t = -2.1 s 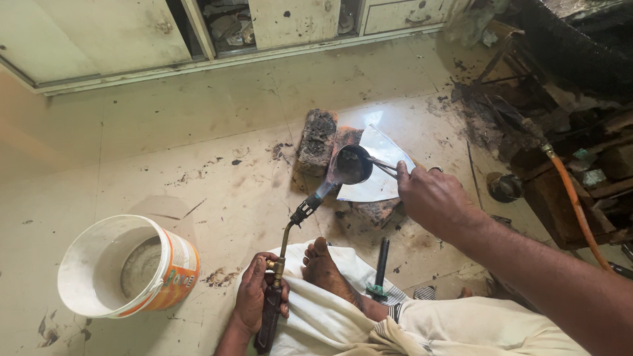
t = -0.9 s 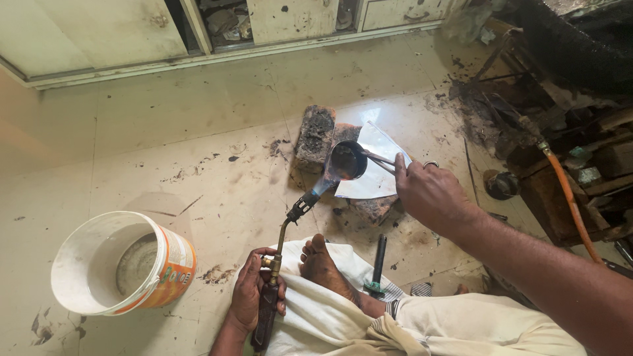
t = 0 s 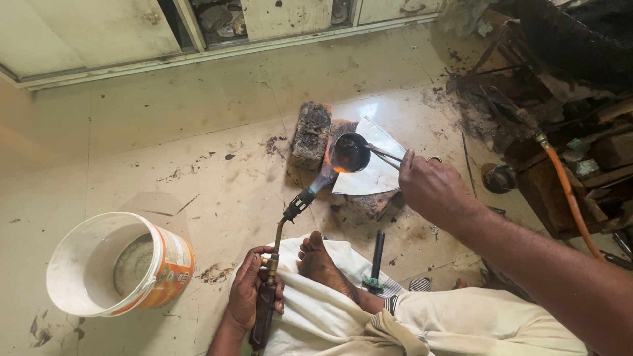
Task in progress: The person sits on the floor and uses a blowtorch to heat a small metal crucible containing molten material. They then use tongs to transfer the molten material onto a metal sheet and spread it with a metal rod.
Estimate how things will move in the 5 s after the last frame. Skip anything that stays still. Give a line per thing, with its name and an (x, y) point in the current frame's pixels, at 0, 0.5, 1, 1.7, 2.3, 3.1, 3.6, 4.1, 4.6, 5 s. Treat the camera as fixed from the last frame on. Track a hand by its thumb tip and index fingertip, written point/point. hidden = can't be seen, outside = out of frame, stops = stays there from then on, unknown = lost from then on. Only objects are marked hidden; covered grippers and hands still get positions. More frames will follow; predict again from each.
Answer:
left hand: (255, 253)/(273, 250) (252, 255)/(269, 250) (249, 255)/(269, 254) (269, 260)/(272, 254) (274, 263)/(272, 252) (280, 270)/(272, 250) (280, 272)/(273, 251) stops
right hand: (418, 174)/(411, 151) (414, 174)/(408, 154) (415, 175)/(411, 155) (414, 181)/(412, 164) (415, 182)/(409, 162) (413, 182)/(409, 165) (414, 182)/(411, 168) (414, 184)/(411, 169) (419, 179)/(417, 158) (418, 178)/(417, 160)

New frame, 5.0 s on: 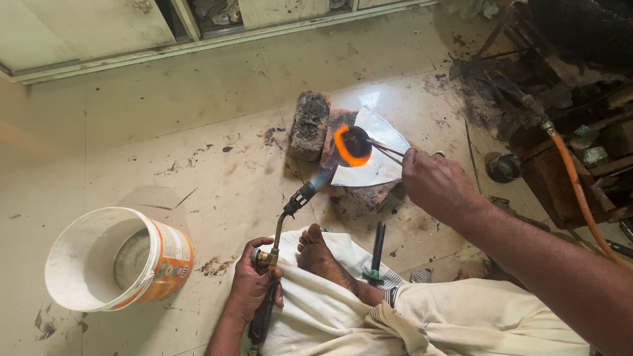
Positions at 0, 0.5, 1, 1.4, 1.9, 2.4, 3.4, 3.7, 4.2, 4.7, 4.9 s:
small black metal crucible: (353, 145) (350, 147) (349, 147) (349, 147) (348, 147) (349, 150) (346, 160) (351, 163) (350, 164) (356, 157) (363, 158)
left hand: (282, 269)/(273, 242) (282, 270)/(274, 242) (282, 269)/(275, 242) (283, 269)/(276, 242) (282, 268)/(275, 242) (281, 267)/(274, 241) (288, 268)/(277, 242) (291, 269)/(278, 243) (294, 268)/(281, 243) stops
right hand: (420, 168)/(419, 151) (419, 169)/(420, 155) (419, 168)/(417, 155) (417, 168)/(416, 156) (417, 169)/(416, 157) (418, 169)/(417, 162) (414, 168)/(415, 163) (421, 170)/(418, 154) (422, 171)/(425, 163) (431, 166)/(431, 153) (424, 168)/(432, 160)

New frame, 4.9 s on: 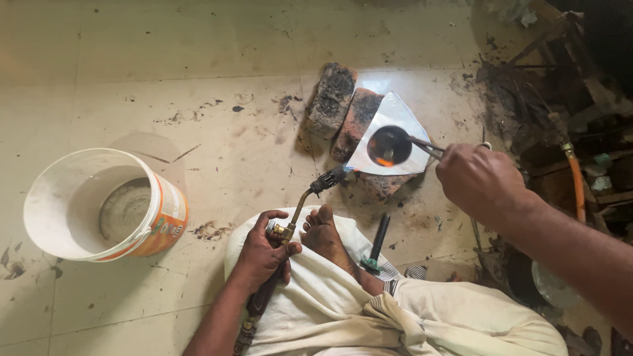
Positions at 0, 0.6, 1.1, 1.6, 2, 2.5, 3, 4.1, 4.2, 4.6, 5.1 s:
small black metal crucible: (389, 146) (378, 145) (386, 144) (388, 146) (378, 151) (378, 145) (386, 140) (372, 142) (369, 147) (369, 142) (371, 137)
dark metal tongs: (427, 147) (418, 145) (425, 146) (427, 146) (416, 146) (416, 138) (424, 135) (415, 149) (413, 155) (407, 141) (409, 139)
right hand: (451, 171)/(459, 164) (458, 166)/(459, 149) (462, 173)/(464, 159) (455, 173)/(463, 166) (455, 164)/(453, 147) (459, 156)/(457, 140) (461, 158)/(468, 148) (457, 166)/(454, 175) (457, 165)/(450, 171) (445, 166)/(439, 136) (443, 163)/(440, 134)

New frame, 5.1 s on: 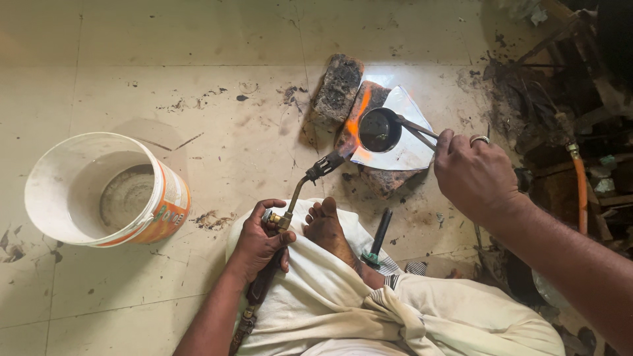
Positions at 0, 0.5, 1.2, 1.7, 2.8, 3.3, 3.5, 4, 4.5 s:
gas blowtorch with brass neck: (284, 222) (284, 223) (284, 224) (283, 224) (269, 232) (268, 229) (267, 229) (265, 230) (262, 230)
small black metal crucible: (380, 130) (376, 128) (377, 126) (376, 126) (434, 214) (419, 207) (424, 207) (419, 190) (414, 189)
dark metal tongs: (419, 133) (418, 131) (419, 129) (417, 130) (475, 223) (461, 216) (464, 215) (453, 191) (467, 198)
left hand: (296, 234)/(285, 206) (296, 235)/(286, 206) (296, 235)/(286, 206) (295, 236)/(286, 207) (251, 214)/(267, 219) (256, 214)/(266, 217) (254, 213)/(264, 218) (251, 213)/(262, 219) (247, 214)/(259, 220)
right hand: (454, 159)/(452, 129) (452, 159)/(451, 128) (452, 157)/(450, 127) (452, 158)/(448, 129) (493, 245)/(491, 240) (475, 240)/(475, 233) (474, 239)/(474, 236) (462, 210)/(464, 211) (479, 220)/(479, 222)

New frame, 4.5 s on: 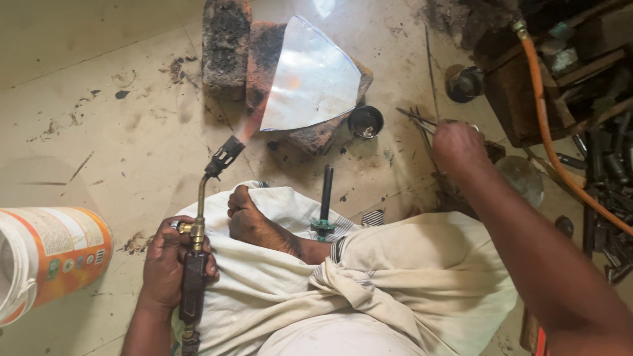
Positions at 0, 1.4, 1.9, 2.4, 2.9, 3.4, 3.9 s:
gas blowtorch with brass neck: (197, 235) (207, 218) stops
dark metal tongs: (420, 121) (427, 182) stops
shiny steel tweezers: hidden (424, 129) (423, 163) (425, 163) (408, 161) stops
left hand: (170, 228)/(192, 224) (178, 224)/(213, 204) (184, 221)/(220, 204) (179, 218)/(221, 204) (173, 217)/(218, 204) stops
right hand: (443, 136)/(445, 137) (438, 144)/(433, 134) (435, 172)/(432, 161) (437, 173)/(434, 163) (422, 171)/(419, 163) stops

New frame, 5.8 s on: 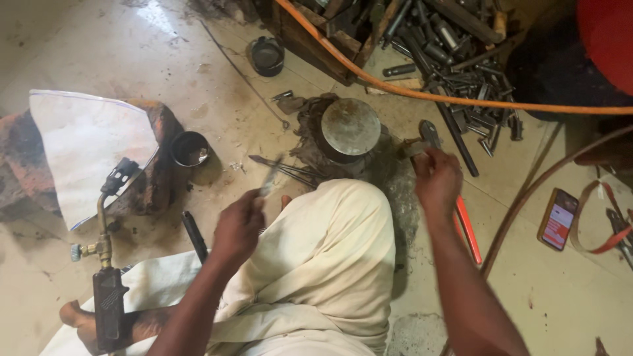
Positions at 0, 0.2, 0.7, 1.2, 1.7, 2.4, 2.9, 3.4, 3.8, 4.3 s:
shiny steel tweezers: (269, 180) (328, 167) (331, 165) (333, 166) (328, 165) (333, 164) (333, 161) (330, 168) stops
small hammer with wooden handle: (421, 163) (424, 172) (388, 160) (376, 156) (369, 156) (377, 157) (375, 153) (383, 155) (379, 152) (375, 154)
left hand: (264, 204)/(266, 195) (311, 187)/(312, 185) (318, 179)/(317, 177) (318, 181)/(313, 175) (315, 181)/(313, 175) (309, 186)/(315, 157) (313, 186)/(312, 166) (318, 181)/(310, 176) (318, 178)/(316, 183) (316, 179)/(316, 185)
right hand: (414, 165)/(418, 160) (419, 197)/(433, 185) (394, 181)/(402, 155) (383, 184)/(386, 155) (379, 181)/(383, 151) (384, 182)/(387, 154) (384, 175)/(387, 150) stops

